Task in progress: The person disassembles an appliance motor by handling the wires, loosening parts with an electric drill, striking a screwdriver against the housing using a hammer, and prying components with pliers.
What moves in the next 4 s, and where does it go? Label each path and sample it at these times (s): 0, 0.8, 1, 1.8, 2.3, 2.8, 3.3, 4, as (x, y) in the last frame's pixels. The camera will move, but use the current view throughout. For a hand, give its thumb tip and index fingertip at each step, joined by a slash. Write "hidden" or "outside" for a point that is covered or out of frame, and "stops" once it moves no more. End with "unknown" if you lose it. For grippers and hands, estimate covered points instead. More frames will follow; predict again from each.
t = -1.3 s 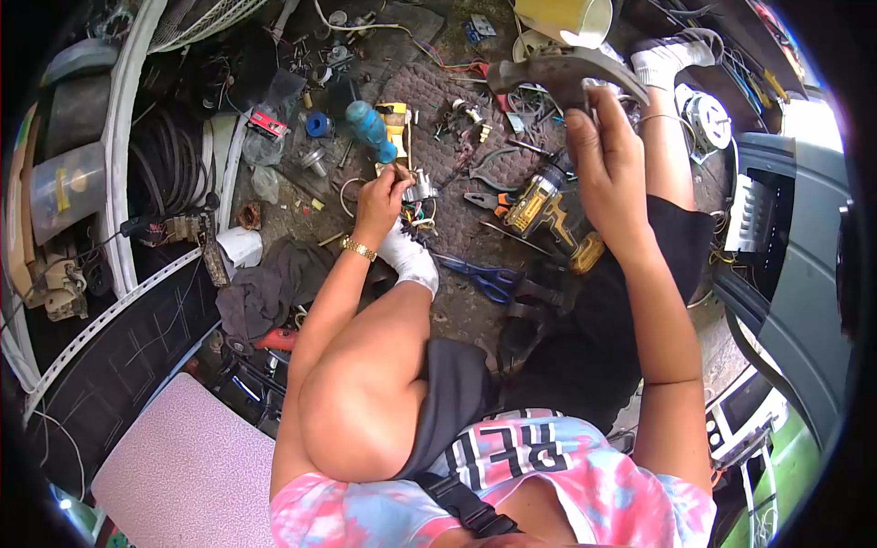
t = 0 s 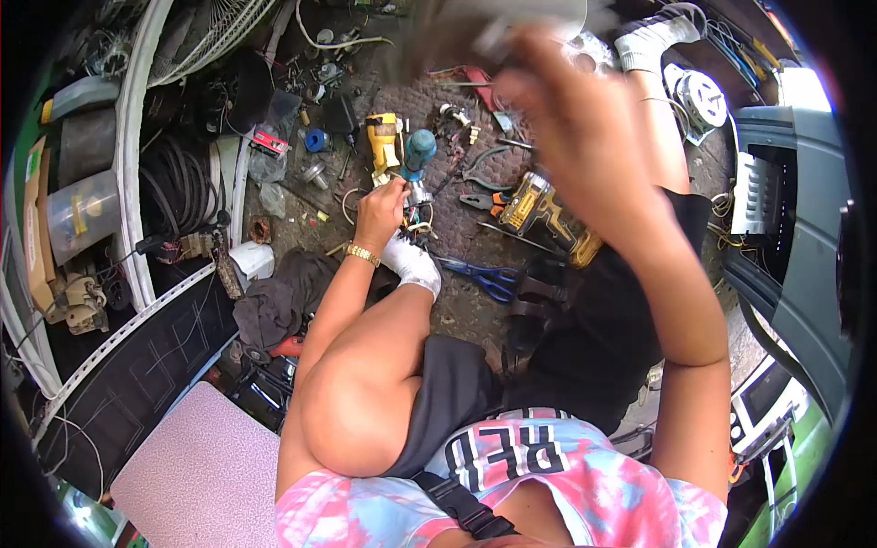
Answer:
claw hammer: (486, 34) (539, 93) (529, 95) (443, 55) (386, 40) (482, 102) (516, 131) (522, 127)
blue-handled screwdriver: (415, 162) (379, 137) (384, 142) (401, 141) (401, 146) (405, 123) (427, 112) (469, 112)
dark gray-handled pliers: (478, 169) (478, 169) (478, 169) (478, 169) (478, 169) (478, 169) (478, 169) (607, 81)
left hand: (405, 193)/(402, 186) (399, 184)/(397, 181) (401, 185)/(398, 181) (404, 188)/(401, 181) (404, 190)/(402, 184) (391, 177)/(388, 169) (383, 165)/(385, 154) (399, 197)/(376, 173)
right hand: (496, 99)/(508, 74) (530, 126)/(542, 107) (519, 130)/(531, 106) (454, 91)/(470, 72) (438, 42)/(441, 19) (444, 67)/(453, 68) (532, 148)/(526, 135) (635, 111)/(627, 86)

